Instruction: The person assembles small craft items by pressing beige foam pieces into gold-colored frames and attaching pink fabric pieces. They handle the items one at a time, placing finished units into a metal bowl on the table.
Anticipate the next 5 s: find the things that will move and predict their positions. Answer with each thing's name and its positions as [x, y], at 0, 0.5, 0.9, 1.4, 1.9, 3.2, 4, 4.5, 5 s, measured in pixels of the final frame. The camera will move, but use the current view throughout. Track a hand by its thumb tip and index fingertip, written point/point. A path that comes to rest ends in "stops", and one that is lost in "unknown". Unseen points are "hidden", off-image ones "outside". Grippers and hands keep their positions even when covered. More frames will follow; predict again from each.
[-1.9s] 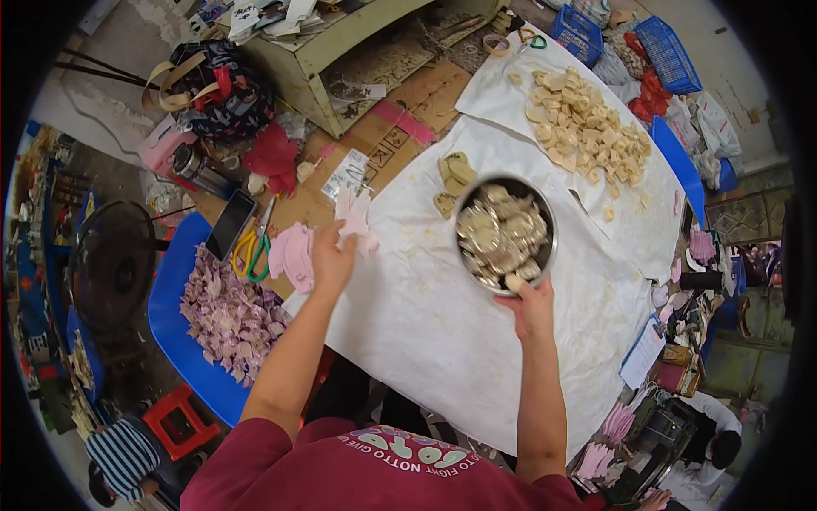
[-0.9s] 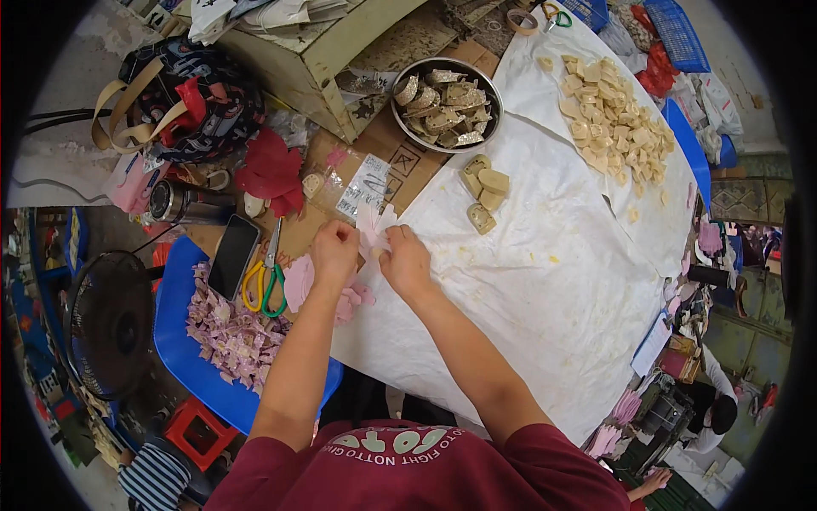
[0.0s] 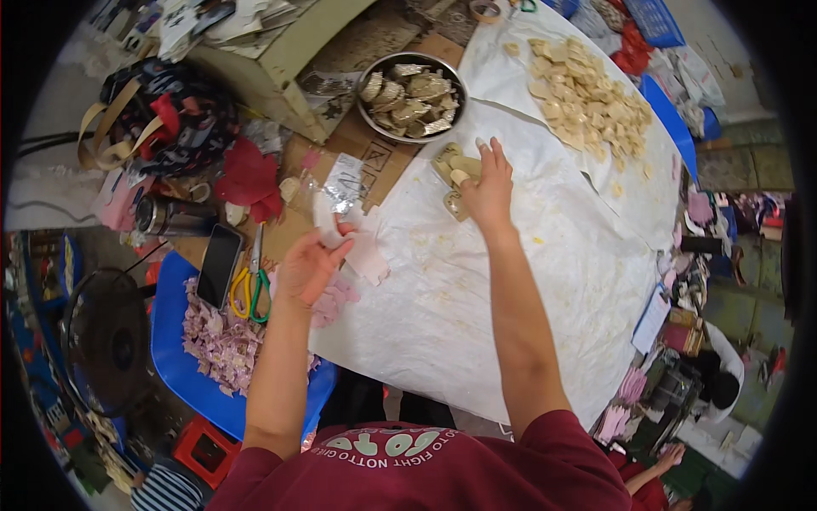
pink fabric strip: [327, 220] [442, 162] [458, 187] [503, 366] [578, 460] [647, 470] [630, 465] [577, 500] [608, 507]
beige heel-shaped block: [470, 170] [474, 204] [497, 252] [575, 432] [604, 501] [619, 504] [594, 505] [611, 500] outside
left hand: [323, 230]/[335, 219] [451, 165]/[458, 158] [460, 188]/[471, 177] [520, 383]/[542, 343] [568, 473]/[596, 424] [597, 502]/[617, 469] [585, 487]/[590, 480] [603, 492]/[614, 483] outside
right hand: [473, 176]/[477, 153] [483, 202]/[485, 188] [509, 241]/[500, 233] [566, 427]/[574, 398] [596, 487]/[622, 472] [606, 479]/[630, 493] [593, 481]/[607, 491] [593, 484]/[608, 470] outside

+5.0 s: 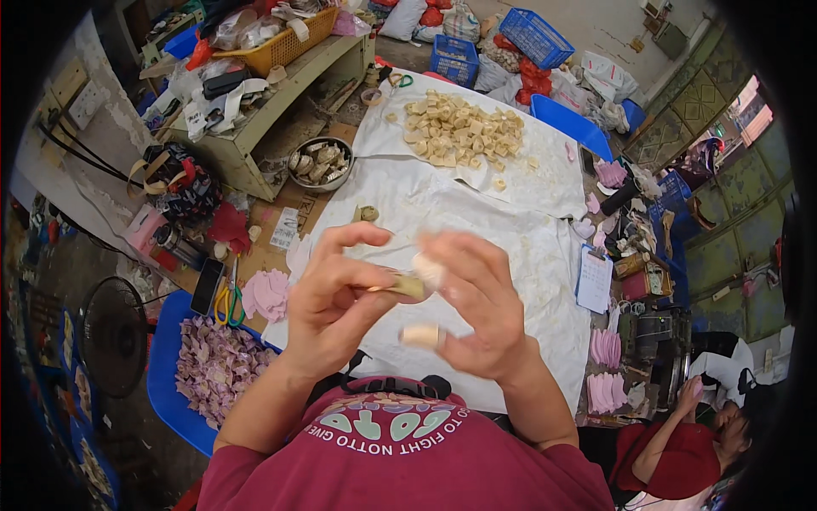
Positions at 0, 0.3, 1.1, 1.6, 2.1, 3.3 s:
pink fabric strip: [429, 283] [446, 275] [433, 242] [446, 263] [438, 259] [527, 320]
beige heel-shaped block: [405, 286] [415, 308] [420, 258] [420, 255] [419, 275] [516, 334]
left hand: [393, 302]/[392, 287] [397, 328]/[401, 326] [409, 282]/[419, 268] [413, 265]/[420, 252] [419, 270]/[415, 259] [526, 296]/[525, 265]
right hand: [419, 315]/[440, 262] [466, 290]/[439, 251] [445, 281]/[436, 246] [456, 274]/[442, 250] [439, 271]/[442, 263] [524, 331]/[526, 295]

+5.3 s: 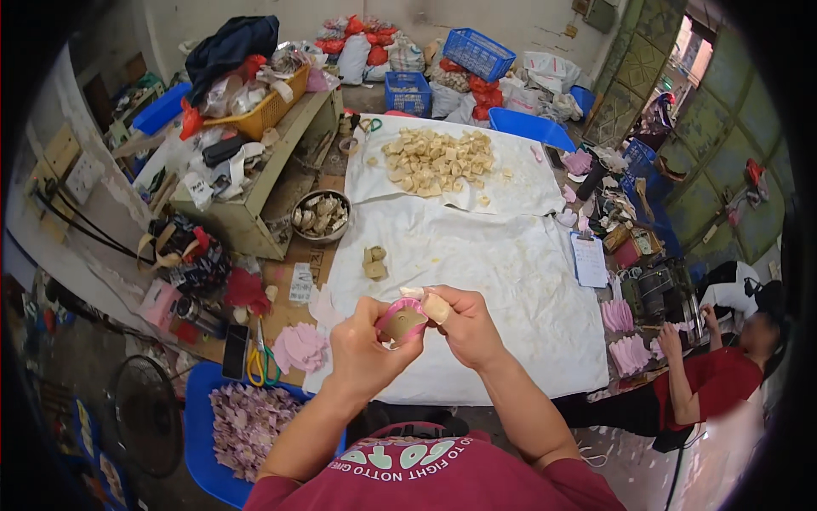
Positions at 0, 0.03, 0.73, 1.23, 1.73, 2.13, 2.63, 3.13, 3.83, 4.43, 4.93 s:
pink fabric strip: [398, 307] [399, 303] [398, 270] [397, 282] [319, 223] [346, 209] stops
beige heel-shaped block: [403, 324] [403, 321] [402, 280] [395, 280] [321, 220] [344, 206] stops
pink fabric strip: hidden hidden hidden hidden hidden [323, 312] [300, 317] [305, 308] [279, 292] [310, 274] [362, 267]
pink fabric strip with yellow glue: hidden hidden hidden hidden hidden hidden [331, 328] [350, 326] [371, 328] stops
left hand: [418, 330]/[393, 317] [416, 327]/[390, 317] [405, 281]/[392, 269] [380, 258]/[388, 266] [328, 212]/[329, 223] [308, 276]/[301, 281] [283, 303]/[279, 303] [294, 306]/[298, 309] [266, 294]/[263, 286] [303, 275]/[316, 269] [348, 265]/[358, 261]
right hand: [424, 300]/[411, 296] [420, 298]/[407, 294] [413, 275]/[396, 255] [395, 264]/[397, 286] [369, 298]/[368, 307] [339, 310]/[339, 305] [338, 314]/[329, 305] [358, 302]/[347, 291] [320, 297]/[316, 294] [382, 265]/[369, 257] [389, 264]/[383, 257]

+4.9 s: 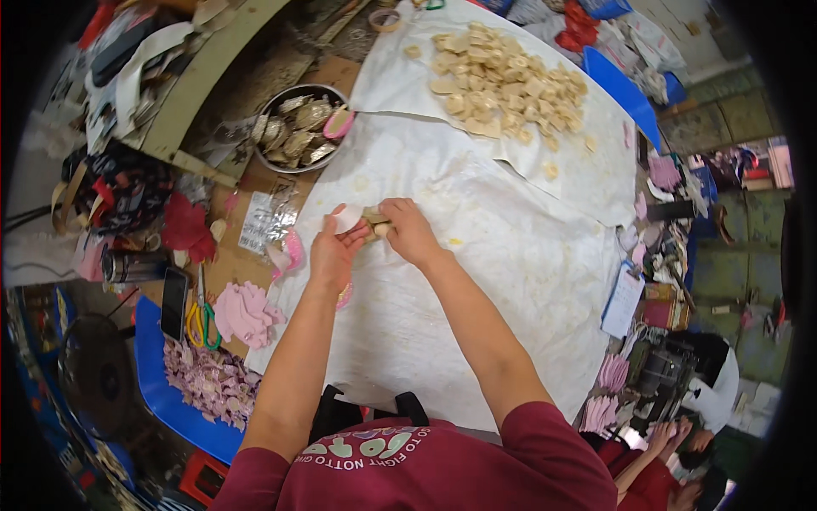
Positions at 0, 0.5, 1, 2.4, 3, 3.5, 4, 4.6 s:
pink fabric strip: [347, 220] [341, 207] [360, 254] outside outside outside outside outside
beige heel-shaped block: [377, 220] [394, 241] [382, 315] outside outside outside outside outside
left hand: [327, 213]/[346, 205] [335, 206]/[344, 188] [335, 245]/[372, 234] outside outside outside/[381, 495] outside outside
right hand: [389, 223]/[382, 211] [408, 240]/[404, 223] [434, 325]/[433, 301] outside outside [401, 497]/[412, 510] outside/[402, 498] outside/[424, 507]

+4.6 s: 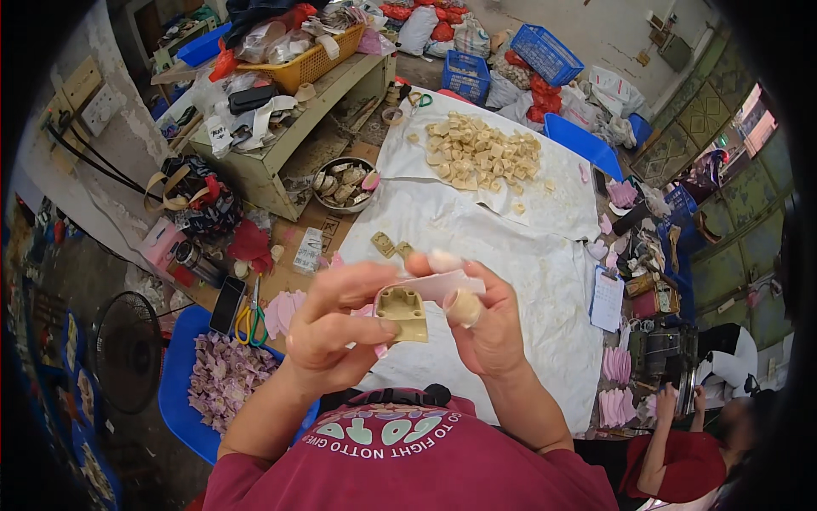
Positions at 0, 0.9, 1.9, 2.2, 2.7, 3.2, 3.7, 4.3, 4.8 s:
pink fabric strip: [431, 285] [402, 271] [397, 295] [383, 285] [381, 278] [389, 272] [392, 277] [397, 280] [393, 262]
beige heel-shaped block: [401, 313] [400, 276] [411, 289] [392, 313] [384, 304] [396, 290] [397, 293] [400, 297] [407, 272]
left hand: [398, 333]/[390, 327] [385, 295]/[389, 285] [378, 280]/[397, 269] [356, 289]/[376, 253] [367, 274]/[372, 243] [379, 282]/[378, 241] [396, 316]/[389, 233] [400, 311]/[384, 279] [409, 283]/[388, 265]
right hand: [449, 309]/[435, 256] [416, 303]/[409, 274] [418, 305]/[423, 297] [405, 295]/[392, 267] [382, 290]/[370, 266] [388, 315]/[388, 255] [429, 271]/[410, 256] [427, 281]/[409, 268] [418, 261]/[404, 234]

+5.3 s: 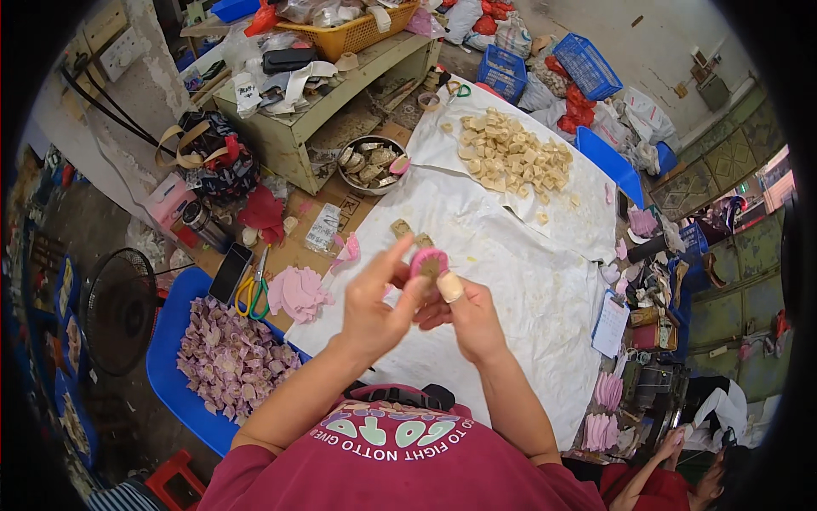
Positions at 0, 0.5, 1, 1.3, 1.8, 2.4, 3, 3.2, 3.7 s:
pink fabric strip: [428, 257] [398, 266] [377, 170] stops
beige heel-shaped block: [430, 268] [394, 272] [377, 175] stops
pink fabric strip: hidden [347, 242] [341, 244] [338, 245] [302, 249] [389, 298] [431, 343] [423, 324] [389, 311]
left hand: [420, 280]/[410, 235] [385, 240]/[400, 251] [382, 171]/[370, 158] [345, 249]/[336, 244] [299, 243]/[305, 241] [392, 314]/[391, 321] [424, 350]/[436, 344] [416, 338]/[432, 327] [386, 296]/[395, 302]
right hand: [443, 277]/[424, 279] [409, 277]/[392, 296] [392, 284]/[391, 275] [366, 257]/[364, 250] [365, 264]/[358, 256] [409, 296]/[405, 296] [465, 366]/[465, 361] [426, 347]/[436, 325] [471, 344]/[465, 341]

